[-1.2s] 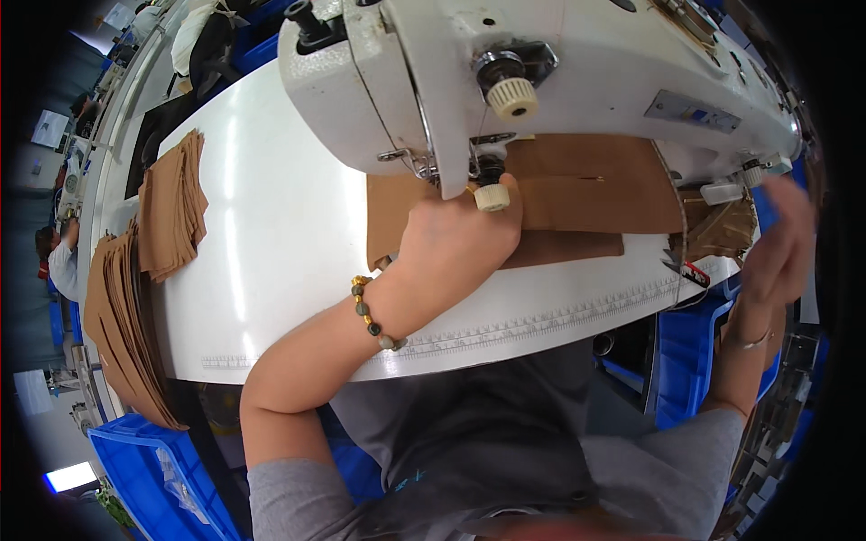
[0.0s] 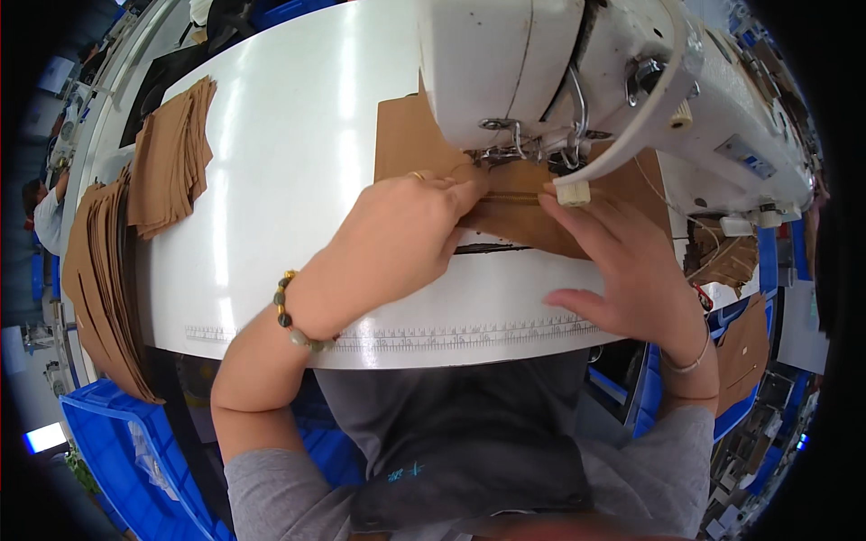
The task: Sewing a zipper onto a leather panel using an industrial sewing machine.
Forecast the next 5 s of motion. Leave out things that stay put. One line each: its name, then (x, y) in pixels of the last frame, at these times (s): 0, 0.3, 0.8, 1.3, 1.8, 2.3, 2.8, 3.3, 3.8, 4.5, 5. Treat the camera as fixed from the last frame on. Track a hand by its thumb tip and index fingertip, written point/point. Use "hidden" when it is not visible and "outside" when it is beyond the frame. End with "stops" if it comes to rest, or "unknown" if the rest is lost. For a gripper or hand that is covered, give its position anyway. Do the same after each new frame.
brown leather panel with gold zipper: (521, 189) (510, 177) (499, 167) (503, 162) (497, 176) (500, 173) (499, 177) (511, 177) (517, 169) stops
left hand: (444, 224)/(473, 185) (454, 214)/(472, 182) (414, 229)/(413, 187) (461, 117)/(461, 100) (463, 109)/(463, 98) (429, 77)/(418, 69) (459, 225)/(464, 178) (478, 231)/(481, 175) (492, 232)/(484, 177) (501, 226)/(489, 175) (501, 227)/(486, 176)
right hand: (564, 275)/(573, 230) (538, 231)/(528, 197) (544, 190)/(526, 169) (543, 189)/(529, 167) (523, 241)/(525, 188) (494, 277)/(497, 180) (502, 271)/(502, 183) (530, 256)/(522, 173) unknown

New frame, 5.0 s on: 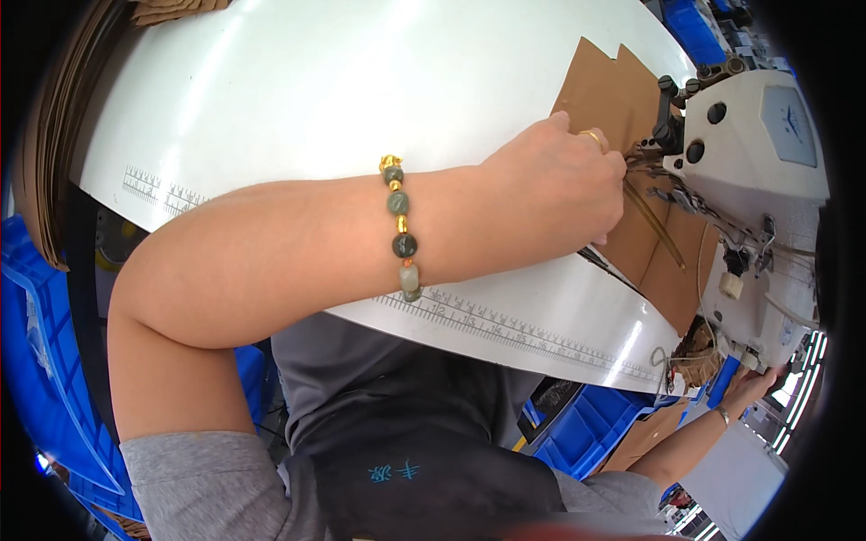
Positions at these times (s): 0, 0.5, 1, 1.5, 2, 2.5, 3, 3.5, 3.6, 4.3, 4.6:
brown leather panel with gold zipper: (639, 196) (634, 193) (625, 205) (618, 205) (619, 205) (623, 204) (628, 202) (629, 202) (630, 204) (566, 289) (570, 297)
left hand: (587, 235)/(597, 180) (579, 233)/(598, 179) (553, 220)/(583, 175) (550, 217)/(576, 172) (557, 219)/(583, 175) (562, 212)/(582, 171) (564, 210)/(579, 169) (569, 207)/(584, 169) (570, 205)/(586, 169) (533, 219)/(574, 174) (531, 242)/(576, 181)
right hand: (775, 363)/(773, 352) (755, 359)/(756, 348) (615, 248)/(630, 234) (580, 226)/(604, 211) (581, 226)/(601, 218) (587, 220)/(608, 210) (592, 216)/(611, 205) (589, 218)/(610, 208) (587, 220)/(607, 213) (550, 271)/(599, 191) (545, 271)/(600, 197)

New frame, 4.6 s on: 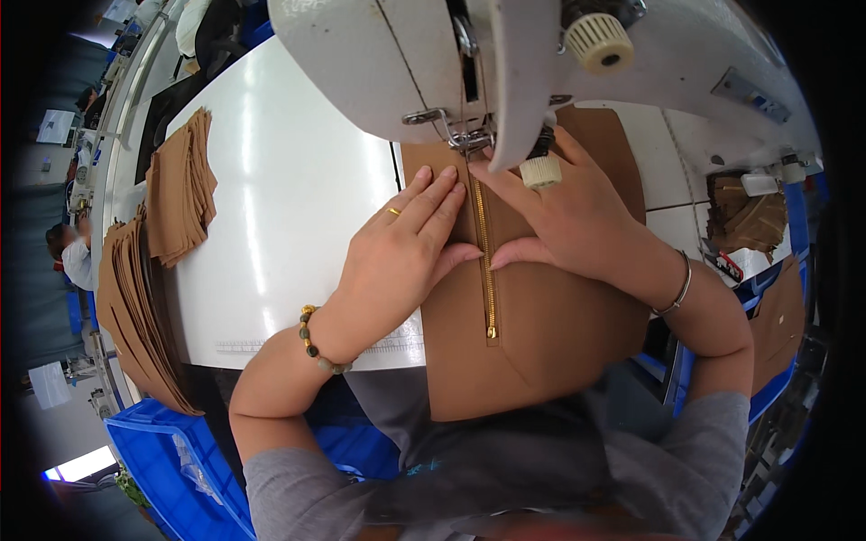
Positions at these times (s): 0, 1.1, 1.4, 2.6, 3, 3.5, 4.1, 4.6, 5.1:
brown leather panel with gold zipper: (528, 270) (527, 269) (527, 263) (526, 238) (531, 239) (563, 230) (560, 234) (553, 240) (560, 238)
left hand: (466, 251)/(456, 184) (478, 261)/(466, 183) (478, 254)/(462, 178) (472, 341)/(483, 320) (472, 351)/(487, 327) (504, 347)/(492, 330) (503, 351)/(495, 328) (489, 358)/(502, 319) (497, 356)/(505, 316)
right hand: (494, 264)/(487, 176) (507, 270)/(497, 173) (506, 265)/(499, 173) (552, 378)/(512, 328) (552, 389)/(514, 333) (664, 260)/(642, 228) (622, 276)/(624, 220) (592, 166)/(590, 105) (588, 243)/(587, 180)

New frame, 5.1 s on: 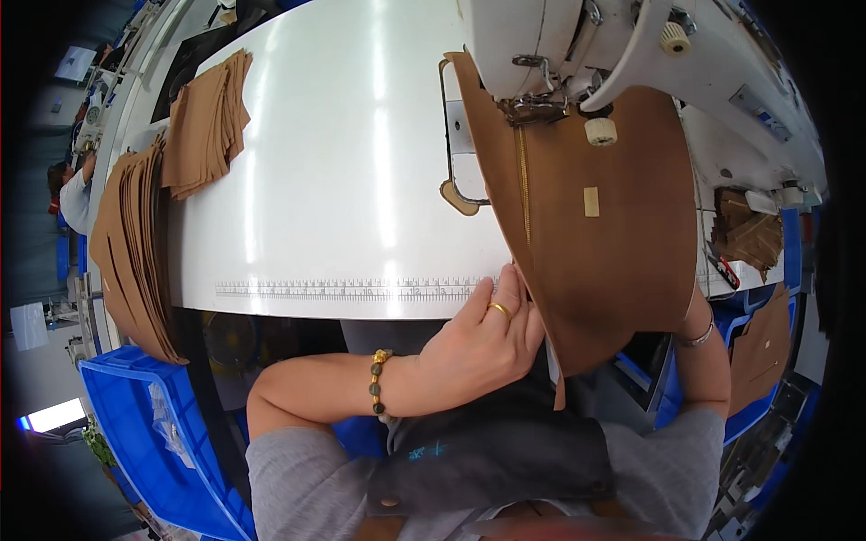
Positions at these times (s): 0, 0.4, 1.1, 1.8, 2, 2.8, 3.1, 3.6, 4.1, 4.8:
brown leather panel with gold zipper: (585, 216) (570, 223) (554, 226) (551, 222) (554, 223) (548, 194) (549, 184) stops
left hand: (513, 324)/(527, 283) (499, 342)/(519, 303) (450, 278)/(460, 234) (505, 293)/(509, 191) (509, 295)/(514, 196) (506, 233)/(505, 141) (508, 219)/(504, 142) (507, 209)/(505, 135) (507, 208)/(500, 137) (502, 253)/(511, 182)
right hand: (608, 227)/(612, 170) (677, 248)/(680, 209) (520, 340)/(519, 295) (530, 293)/(526, 205) (538, 291)/(532, 205) (530, 229)/(523, 157) (528, 216)/(522, 152) (528, 208)/(522, 146) (529, 206)/(531, 151) (535, 249)/(533, 186)

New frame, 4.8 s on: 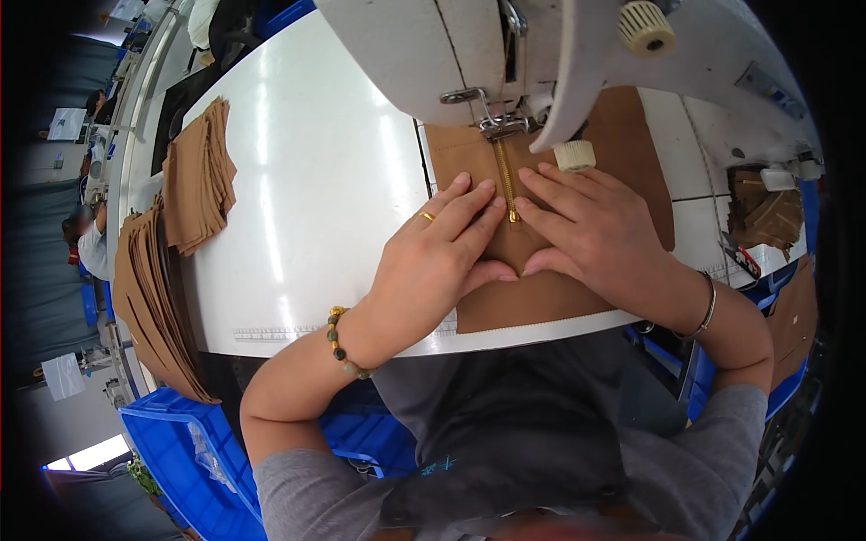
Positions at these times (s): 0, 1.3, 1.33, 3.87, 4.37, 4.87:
brown leather panel with gold zipper: (544, 189) (527, 143) (527, 141) (552, 126) (531, 130) (554, 149)
left hand: (501, 274)/(500, 200) (505, 234)/(495, 169) (505, 232)/(495, 168) (538, 193)/(521, 137) (516, 201)/(496, 147) (599, 287)/(590, 192)
right hand: (535, 266)/(524, 200) (525, 224)/(518, 172) (524, 221)/(517, 168) unknown

